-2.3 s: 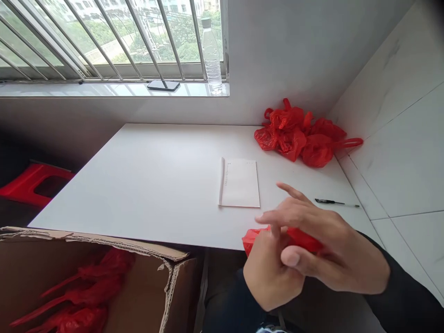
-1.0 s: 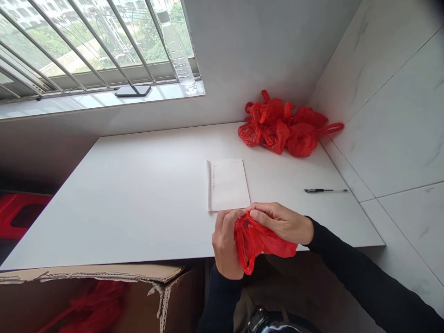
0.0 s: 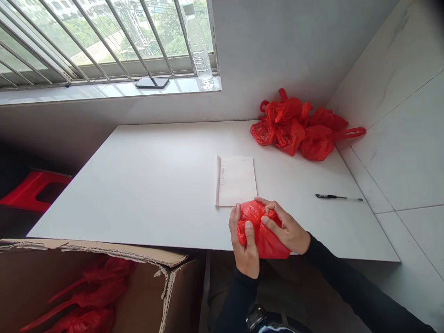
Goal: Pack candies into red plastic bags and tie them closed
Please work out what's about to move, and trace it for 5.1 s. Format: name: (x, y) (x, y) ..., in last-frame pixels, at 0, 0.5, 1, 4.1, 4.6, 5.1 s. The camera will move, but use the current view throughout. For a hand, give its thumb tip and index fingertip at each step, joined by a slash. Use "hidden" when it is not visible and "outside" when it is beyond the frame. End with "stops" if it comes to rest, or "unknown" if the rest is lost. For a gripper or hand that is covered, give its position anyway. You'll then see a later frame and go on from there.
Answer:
red plastic bag: (284, 110) (284, 110) (284, 110) (284, 110) (273, 110) (261, 196)
right hand: (264, 219)/(267, 219) (259, 232)/(257, 233) (257, 233)/(253, 231) (255, 145)/(261, 146) (273, 93)/(274, 94) (278, 193)/(279, 185)

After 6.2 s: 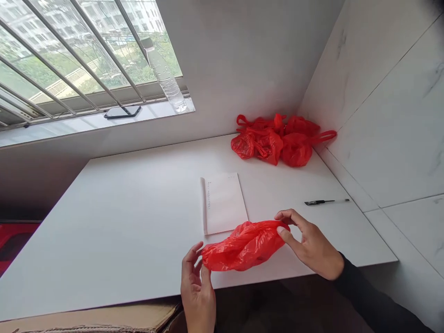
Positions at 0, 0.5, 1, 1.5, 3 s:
red plastic bag: (246, 246) (249, 256) (249, 256) (253, 266) (224, 270)
left hand: (206, 256)/(201, 244) (228, 267)/(231, 259) (214, 277)/(212, 267) (211, 281)/(204, 269) (194, 294)/(191, 282)
right hand: (281, 225)/(277, 220) (260, 255)/(257, 248) (293, 244)/(291, 239) (280, 320)/(259, 325) (249, 253)/(241, 251)

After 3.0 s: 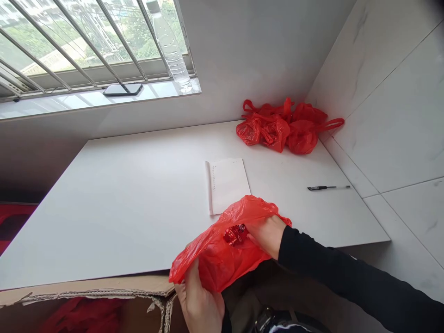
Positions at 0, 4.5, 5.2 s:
red plastic bag: (229, 244) (278, 291) (272, 253)
left hand: (203, 262)/(199, 252) (183, 304)/(190, 300) (273, 259)/(279, 266)
right hand: (253, 230)/(244, 229) (393, 261)/(396, 242) (301, 236)/(296, 238)

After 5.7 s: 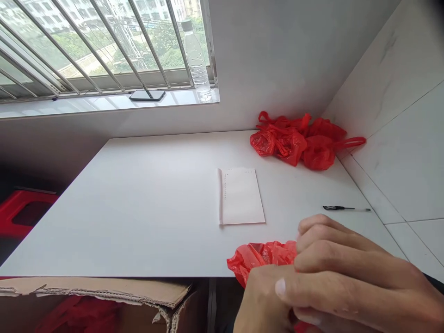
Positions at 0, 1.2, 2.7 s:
red plastic bag: (267, 262) (287, 275) (263, 255)
left hand: (317, 286)/(318, 293) (279, 268)/(292, 238) (254, 254)/(247, 232)
right hand: (306, 289)/(284, 275) (289, 243)/(283, 253) (269, 259)/(260, 238)

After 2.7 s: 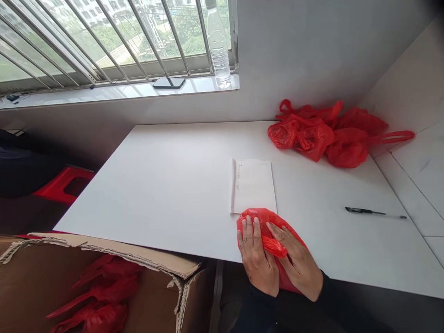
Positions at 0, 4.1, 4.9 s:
red plastic bag: (282, 134) (314, 228) (309, 231)
left hand: (261, 242)/(256, 220) (295, 208)/(295, 189) (261, 225)/(257, 221)
right hand: (277, 249)/(269, 227) (328, 228)/(317, 225) (336, 214)/(332, 211)

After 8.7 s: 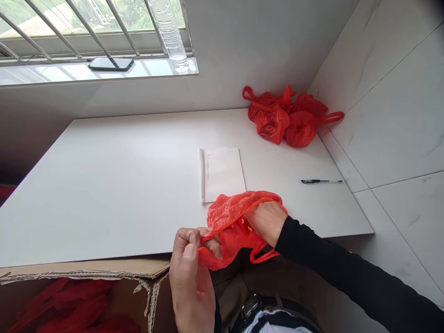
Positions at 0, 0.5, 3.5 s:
red plastic bag: (237, 227) (238, 229) (269, 313)
left hand: (202, 238)/(205, 249) (206, 230)/(202, 249) (191, 290)/(221, 305)
right hand: (252, 215)/(247, 218) (261, 223)/(253, 224) (309, 297)/(313, 316)

